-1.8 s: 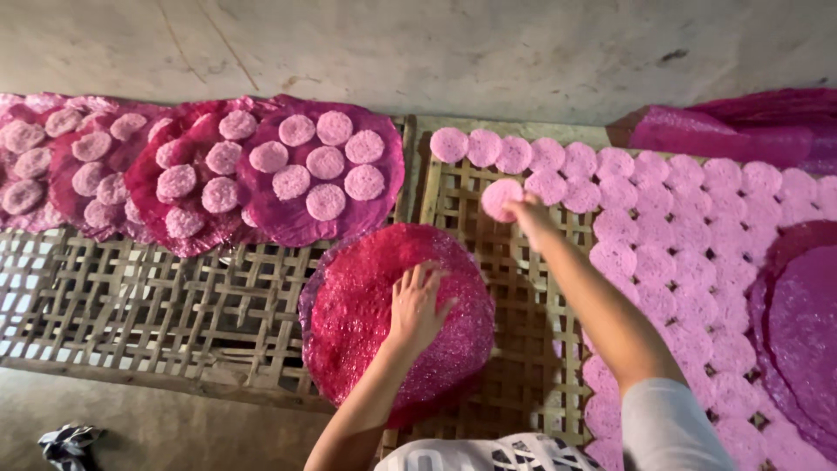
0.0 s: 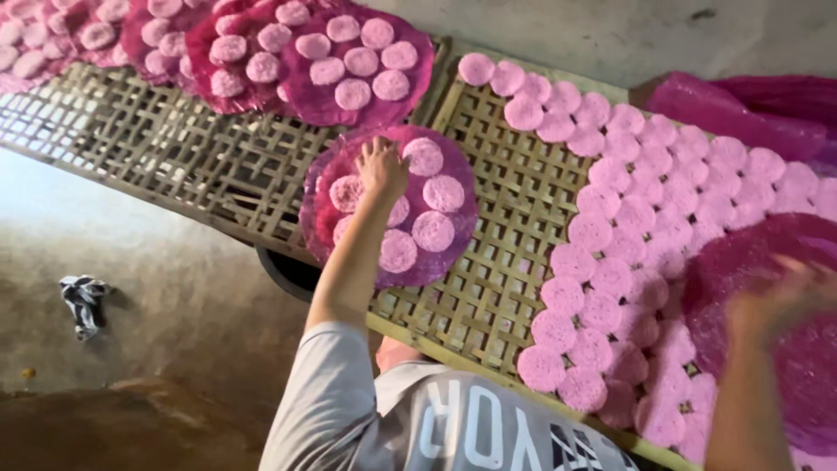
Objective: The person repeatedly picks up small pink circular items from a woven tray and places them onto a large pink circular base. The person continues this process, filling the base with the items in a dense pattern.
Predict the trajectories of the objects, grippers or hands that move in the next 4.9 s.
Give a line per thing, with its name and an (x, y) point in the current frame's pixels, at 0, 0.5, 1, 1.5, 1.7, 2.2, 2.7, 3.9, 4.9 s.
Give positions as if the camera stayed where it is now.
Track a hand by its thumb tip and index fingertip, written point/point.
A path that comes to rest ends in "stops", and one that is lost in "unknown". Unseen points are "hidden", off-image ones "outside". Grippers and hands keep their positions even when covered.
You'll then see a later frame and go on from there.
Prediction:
pink round cracker: (422, 157) (472, 150) (494, 87) (487, 75) stops
pink round cracker: hidden (386, 155) (384, 152) (439, 110) (479, 89) (460, 68) stops
pink round cracker: (395, 209) (395, 209) (395, 209) (395, 209) (395, 209) (395, 201) (537, 167) (565, 141) (565, 141)
pink round cracker: (443, 194) (443, 194) (443, 194) (443, 194) (443, 194) (443, 194) (449, 184) (557, 179) (555, 167)
pink round cracker: (433, 232) (433, 232) (433, 232) (433, 232) (433, 232) (433, 232) (433, 232) (435, 223) (549, 202)
pink round cracker: (396, 250) (396, 250) (396, 250) (396, 250) (396, 250) (396, 250) (396, 250) (396, 250) (390, 234)
left hand: (410, 163)/(397, 144) (455, 154)/(453, 134) (374, 155)/(368, 142) (432, 118)/(423, 101) (407, 154)/(405, 133) (384, 193)/(382, 178) (461, 169)/(453, 149) (433, 210)/(431, 188) (387, 228)/(387, 206)

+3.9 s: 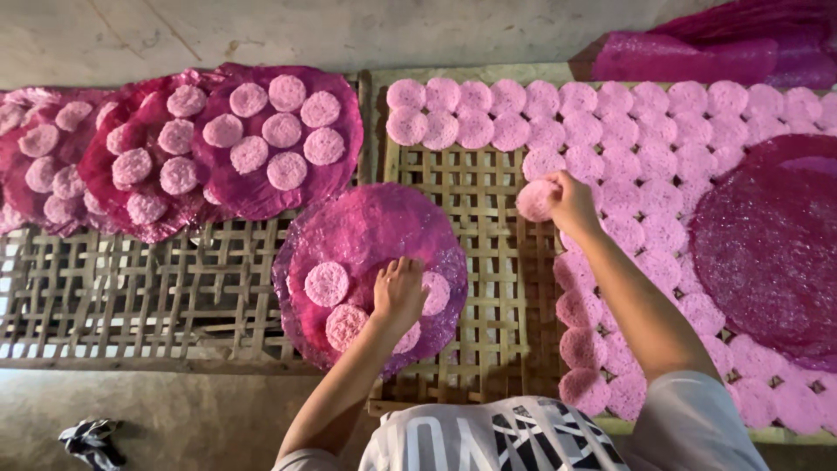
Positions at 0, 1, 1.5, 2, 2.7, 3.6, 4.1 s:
pink round cracker: (432, 293) (538, 228) (537, 216) stops
pink round cracker: (404, 335) (391, 323) (477, 305) (528, 260) (532, 249) stops
pink round cracker: (347, 327) (347, 327) (347, 327) (338, 309) (503, 303) (532, 282) (532, 282)
pink round cracker: (327, 284) (327, 284) (327, 284) (327, 284) (315, 271) (270, 267) (481, 332)
left hand: (427, 290)/(417, 266) (387, 325)/(379, 302) (440, 333)/(429, 312) (335, 320)/(316, 307) (358, 278)/(332, 255) (257, 270)/(260, 261) (397, 350)/(397, 324)
right hand: (549, 192)/(544, 179) (547, 222)/(547, 207) (482, 300)/(474, 293) (538, 266)/(541, 245) (506, 311)/(511, 291) (415, 332)/(419, 315) (481, 341)/(486, 331)

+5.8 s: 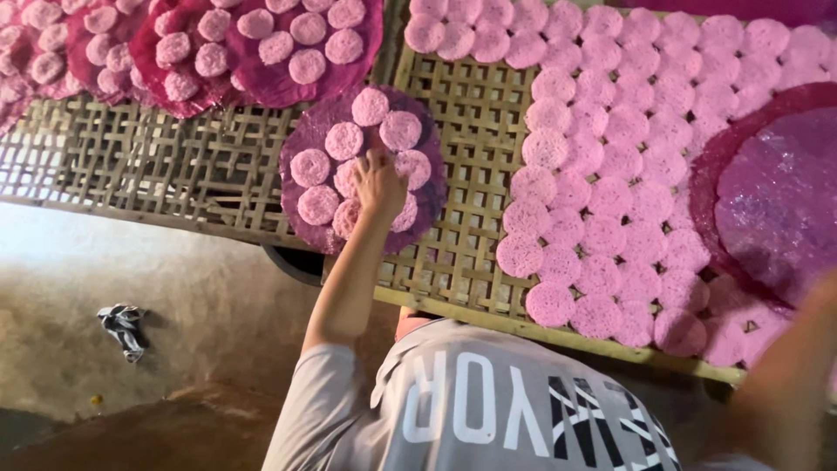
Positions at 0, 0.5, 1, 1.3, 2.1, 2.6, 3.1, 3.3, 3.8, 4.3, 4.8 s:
pink round cracker: (411, 169) (465, 217) (490, 278) (485, 270) (503, 283) stops
pink round cracker: (403, 211) (403, 211) (382, 195) (386, 198) (506, 92) (508, 76) (511, 83) (512, 85) (514, 91) (509, 86) (503, 80)
pink round cracker: (400, 130) (400, 130) (400, 130) (400, 130) (409, 146) (431, 127) (484, 87) (484, 83) (487, 84) (485, 85) hidden
pink round cracker: (370, 106) (370, 106) (370, 106) (370, 106) (370, 106) (370, 106) (370, 119) (371, 122) (375, 120) (395, 88) (440, 78)
left hand: (407, 176)/(388, 156) (453, 216)/(448, 193) (371, 205)/(375, 174) (378, 197)/(378, 172) (399, 145)/(392, 123) (427, 123)/(423, 115) (369, 121)/(352, 102) (372, 122)/(353, 107) (374, 114)/(362, 98) (398, 92)/(395, 81) (332, 147)/(318, 132)

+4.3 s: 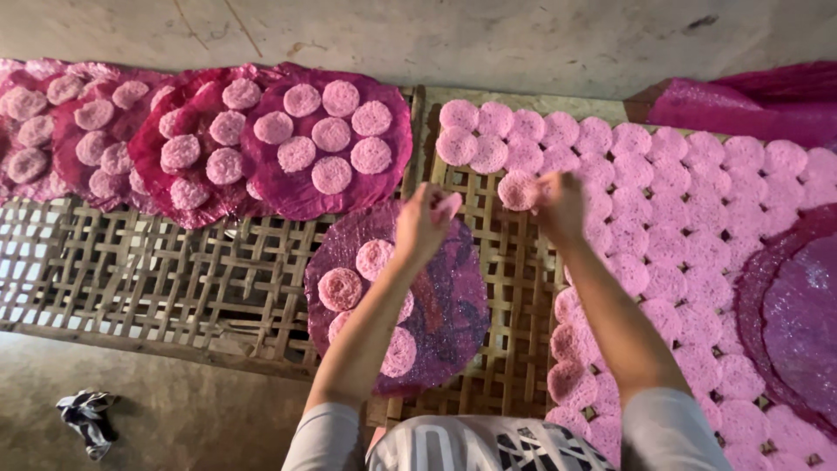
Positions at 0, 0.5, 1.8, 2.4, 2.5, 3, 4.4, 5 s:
pink round cracker: (446, 208) (480, 188) (476, 177) stops
pink round cracker: (375, 259) (377, 259) (440, 181) stops
pink round cracker: (400, 304) (400, 304) (394, 285) (540, 232) (545, 228) (525, 223) stops
pink round cracker: (340, 289) (340, 289) (340, 289) (340, 283) (341, 282) (447, 286) (511, 257) (511, 257)
pink round cracker: (396, 352) (396, 352) (396, 352) (396, 352) (396, 352) hidden (510, 294) (504, 289)
pink round cracker: (340, 327) (340, 327) (340, 327) (340, 327) (340, 327) (340, 327) (334, 322) (450, 328)
left hand: (449, 213)/(445, 200) (369, 254)/(354, 239) (403, 289)/(393, 277) (330, 286)/(311, 267) (331, 287)/(314, 272) (435, 313)/(428, 291) (334, 326)/(322, 292) (388, 365)/(391, 336)
right hand: (534, 188)/(533, 191) (491, 181)/(486, 162) (434, 229)/(433, 229) (550, 230)/(549, 213) (553, 224)/(555, 209) (465, 277)/(459, 272) (524, 291)/(531, 281) (473, 328)/(474, 318)

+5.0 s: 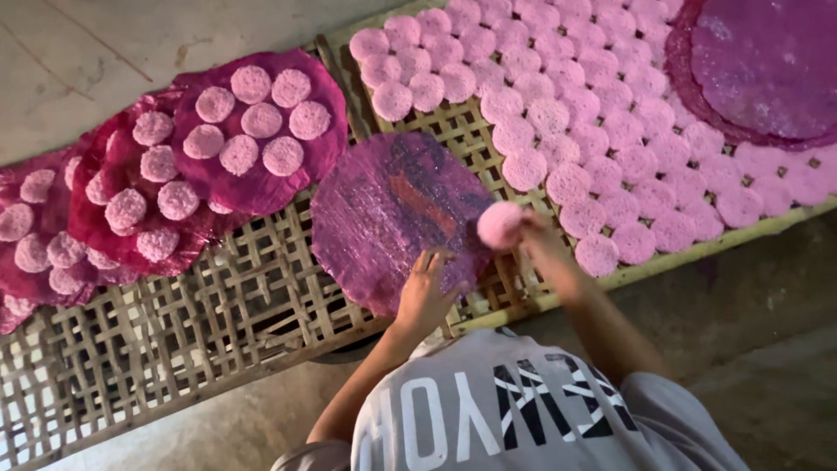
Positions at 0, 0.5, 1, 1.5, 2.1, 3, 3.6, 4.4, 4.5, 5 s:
purple round plastic sheet: (403, 222) (403, 222) (485, 205) outside hidden hidden hidden hidden hidden outside
magenta round plastic sheet: (259, 128) (259, 128) (259, 128) (259, 128) (259, 128) (314, 132) (212, 169) (228, 165) (219, 167) (319, 215)
pink round cracker: (501, 225) (523, 218) (546, 211) (571, 203) stops
pink round cracker: (214, 103) (214, 103) (214, 103) (214, 103) (214, 103) (214, 103) (189, 113) (158, 125) (148, 131) (284, 180)
pink round cracker: (250, 84) (250, 84) (250, 84) (250, 84) (250, 84) (250, 84) (162, 134) (218, 121) (208, 124) (330, 169)
pink round cracker: (290, 88) (290, 88) (290, 88) (290, 88) (290, 88) (290, 88) (207, 136) (265, 140) (257, 143) (366, 201)
pink round cracker: (309, 120) (309, 120) (309, 120) (309, 120) (309, 120) (309, 120) (212, 168) (238, 188) (224, 190) (307, 258)
pink round cracker: (282, 156) (282, 156) (282, 156) (282, 156) (282, 156) (282, 156) (231, 205) (240, 201) (234, 205) (304, 229)
pink round cracker: (238, 154) (238, 154) (238, 154) (238, 154) (238, 154) (238, 154) (216, 167) (193, 180) (184, 184) (263, 216)
pink round cracker: (203, 141) (203, 141) (203, 141) (203, 141) (203, 141) (203, 141) (171, 148) (133, 157) (123, 158) (248, 197)
pink round cracker: (262, 120) (262, 120) (262, 120) (262, 120) (262, 120) (262, 120) (242, 139) (220, 159) (212, 163) (315, 212)
left hand: (464, 284)/(453, 258) (420, 303)/(409, 282) (433, 310)/(421, 299) (497, 304)/(480, 293) (413, 375)/(396, 368) (231, 398)/(212, 382) (173, 224)/(162, 209) (138, 176)/(145, 173) (125, 174)/(131, 169) (243, 239)/(238, 222)
right hand: (513, 224)/(508, 218) (512, 205)/(520, 186) (563, 151)/(563, 150) outside (471, 278)/(466, 272) (280, 190)/(276, 179) (153, 173)/(146, 164) (286, 167)/(305, 161) (280, 160)/(291, 153) (369, 180)/(382, 169)

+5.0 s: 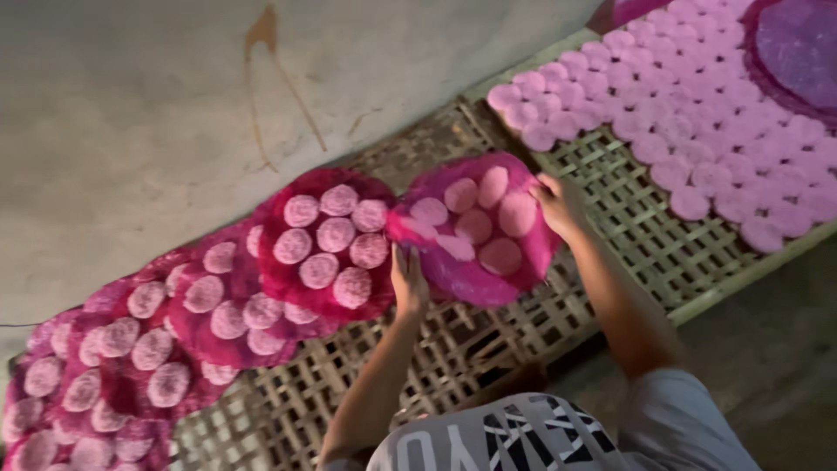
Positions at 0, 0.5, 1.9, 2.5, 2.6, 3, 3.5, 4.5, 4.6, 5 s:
magenta round plastic sheet: (473, 230) (547, 223) stops
pink round cracker: (460, 195) (502, 192) (502, 192) (502, 192) (502, 192) (510, 189) (510, 191) (668, 135) (661, 132) (661, 132)
pink round cracker: (492, 186) (537, 187) (537, 187) (544, 168) (569, 168) (621, 144) (645, 112) (684, 91) stops
pink round cracker: (518, 213) (583, 205) (697, 247) (748, 195) (748, 201) (748, 201) (748, 201) (748, 201) (748, 201) hidden
pink round cracker: (500, 255) (631, 228) (764, 162) (764, 162) (764, 162) (764, 162) (764, 162) (764, 162) (764, 162) hidden
pink round cracker: (455, 246) (564, 265) stops
pink round cracker: (432, 229) (521, 251) stops
pink round cracker: (428, 212) (488, 228) (488, 228) (488, 228) (488, 228) (488, 228) (488, 228) (488, 228) (488, 228) (481, 227)
pink round cracker: (473, 226) (553, 218) (553, 218) (553, 218) (553, 218) (553, 218) (553, 218) (559, 213) (598, 199) (638, 177)
left hand: (410, 254)/(397, 243) (536, 253)/(526, 233) (606, 200)/(588, 180) (531, 176)/(520, 165) (563, 175)/(550, 178) (517, 195)/(488, 183) (508, 196)/(497, 192) (563, 213)/(552, 214) (596, 209)/(584, 205) (506, 258)/(489, 235)
right hand: (529, 192)/(536, 183) (603, 262)/(599, 242) (706, 250)/(702, 237) (723, 209)/(728, 193) (674, 209)/(659, 202) (614, 149)/(608, 142) (616, 130)/(619, 115) (630, 161)/(629, 155) (617, 182)/(603, 197) (640, 175)/(638, 162)

